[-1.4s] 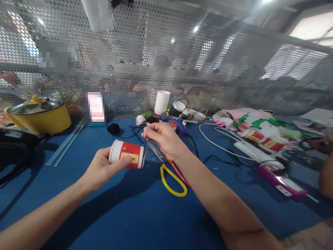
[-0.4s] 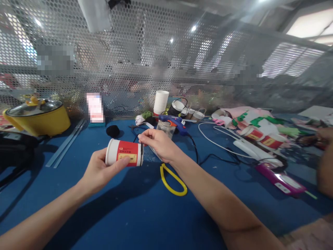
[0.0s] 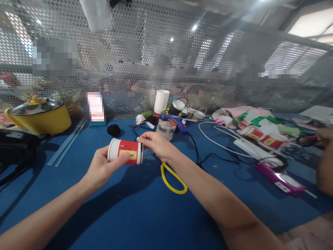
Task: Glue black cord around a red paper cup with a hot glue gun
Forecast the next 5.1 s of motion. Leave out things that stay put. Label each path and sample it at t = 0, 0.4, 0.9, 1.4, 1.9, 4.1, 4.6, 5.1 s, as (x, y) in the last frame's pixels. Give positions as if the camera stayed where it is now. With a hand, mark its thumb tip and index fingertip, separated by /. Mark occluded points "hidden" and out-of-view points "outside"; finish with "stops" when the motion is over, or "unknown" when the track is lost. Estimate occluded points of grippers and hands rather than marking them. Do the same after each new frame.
red and white paper cup: (126, 152) (128, 152) (123, 162) (114, 165) (115, 166) (124, 168) (124, 170) (121, 166)
white tissue: (97, 14) (97, 14) (97, 14) (97, 14) (92, 16) hidden hidden outside
black cord: (140, 144) (142, 146) (134, 157) (123, 158) (123, 158) (133, 160) (133, 162) (130, 158)
left hand: (130, 154)/(130, 151) (133, 152)/(132, 149) (126, 156)/(127, 156) (116, 156)/(121, 160) (116, 158)/(122, 162) (127, 162)/(129, 165) (128, 164)/(129, 165) (124, 159)/(125, 161)
right hand: (136, 139)/(140, 142) (135, 142)/(141, 147) (135, 154)/(140, 158) (135, 22)/(133, 26) (75, 40)/(76, 32) unknown

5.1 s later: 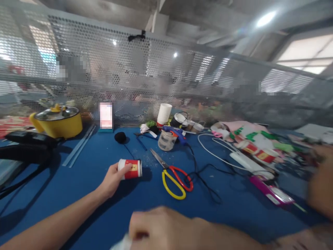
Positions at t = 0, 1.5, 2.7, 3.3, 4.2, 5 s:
red and white paper cup: (131, 169) (139, 155) (137, 163) (136, 159) (130, 153) (131, 156)
blue hot glue gun: (175, 133) (175, 133) (175, 133) (180, 133) (176, 150) (173, 155)
white tissue: (122, 244) (143, 216) stops
black cord: (138, 162) (150, 150) (139, 159) (138, 157) (134, 152) (135, 153)
left hand: (134, 163)/(134, 165) (143, 160)/(145, 161) (144, 160)/(143, 164) (143, 158)/(141, 165) (138, 151)/(135, 156) (138, 151)/(137, 155)
right hand: outside (153, 149)/(153, 157) (156, 152)/(145, 153) (176, 132)/(180, 139) (168, 159)/(167, 158) (167, 164)/(167, 166)

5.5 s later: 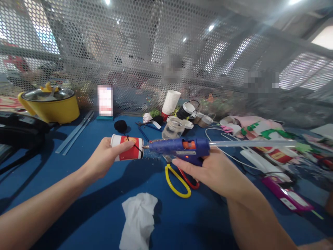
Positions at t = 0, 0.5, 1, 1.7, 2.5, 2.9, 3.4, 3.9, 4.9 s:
red and white paper cup: (128, 147) (128, 148) (129, 147) (127, 159) (130, 165) stops
blue hot glue gun: (182, 149) (182, 147) (183, 147) (171, 145) (168, 165) (169, 166) (168, 163) (168, 163) (171, 150)
black cord: (133, 144) (133, 145) (134, 146) (129, 153) (133, 159) stops
left hand: (137, 142)/(136, 146) (137, 142)/(136, 146) (138, 145)/(135, 151) (137, 153)/(135, 158) (138, 159)/(136, 165) (138, 159)/(135, 164) (138, 160)/(135, 166) (138, 163)/(134, 167) (136, 161)/(133, 167)
right hand: (174, 159)/(172, 160) (174, 159)/(172, 161) (175, 157)/(177, 162) (166, 155)/(169, 161) (165, 175)/(169, 180) (166, 176)/(173, 182) (166, 173)/(170, 181) (165, 172)/(169, 178) (170, 158)/(174, 159)

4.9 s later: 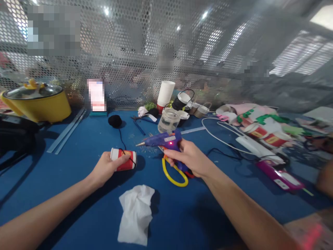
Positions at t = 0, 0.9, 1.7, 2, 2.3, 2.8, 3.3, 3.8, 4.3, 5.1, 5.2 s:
red and white paper cup: (124, 159) (124, 160) (122, 160) (123, 160) (122, 160) (122, 160) (122, 160) (122, 159) (120, 157) (129, 161) (130, 162)
blue hot glue gun: (165, 142) (175, 112) (176, 115) stops
white tissue: (136, 213) (136, 213) (161, 79) (161, 83) (145, 116) (145, 116) (141, 82) (158, 90) (163, 88) stops
left hand: (131, 155)/(128, 161) (131, 154)/(126, 163) (130, 154)/(121, 165) (131, 154)/(126, 164) (131, 155)/(124, 165) (130, 155)/(125, 164) (130, 154)/(122, 166) (129, 154)/(126, 164) (128, 151)/(122, 162) (138, 160)/(136, 168) (139, 163)/(136, 172)
right hand: (165, 150)/(168, 151) (172, 120)/(177, 117) (170, 76)/(167, 67) (169, 82)/(166, 76) (156, 96)/(156, 97) (137, 100)/(149, 109) (150, 54)/(151, 72) (159, 87)/(160, 84) (155, 71)/(158, 79) (132, 145)/(133, 150) (132, 143)/(133, 154)

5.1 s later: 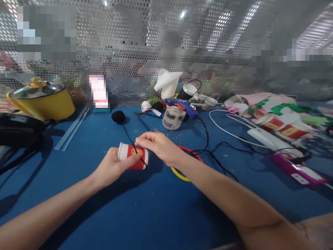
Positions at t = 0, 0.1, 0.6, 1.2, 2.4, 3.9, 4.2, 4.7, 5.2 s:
black cord: (135, 147) (136, 149) (139, 146) (146, 143) (143, 141) (142, 143) stops
left hand: (142, 155)/(141, 163) (143, 158)/(141, 167) (144, 159)/(140, 167) (140, 151)/(137, 157) (138, 153)/(136, 155) (138, 154)/(134, 160) (138, 157)/(134, 164) stops
right hand: (135, 140)/(137, 145) (136, 138)/(137, 149) (137, 149)/(137, 147) (142, 137)/(142, 134) (141, 139)/(139, 138) (140, 143)/(140, 141) stops

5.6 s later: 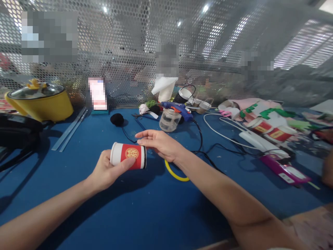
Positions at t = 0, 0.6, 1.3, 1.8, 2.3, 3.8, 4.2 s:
red and white paper cup: (129, 156) (131, 152) (131, 165) (135, 177) (134, 172) (127, 151) (122, 146)
blue hot glue gun: (177, 110) (177, 110) (177, 110) (177, 110) (177, 110) (183, 117) (169, 144)
black cord: (140, 144) (143, 142) (133, 145) (139, 144) (134, 154) (135, 141) (132, 135)
left hand: (135, 158)/(131, 165) (138, 163)/(136, 164) (139, 155)/(137, 162) (143, 169)/(142, 176) (142, 162)/(140, 171) (134, 147)/(131, 147) (128, 141)/(127, 141)
right hand: (137, 142)/(137, 139) (142, 138)/(147, 147) (127, 125)/(125, 132) (116, 104)/(114, 105) (147, 133)/(148, 138) (176, 131)/(170, 132) (162, 154)/(171, 164)

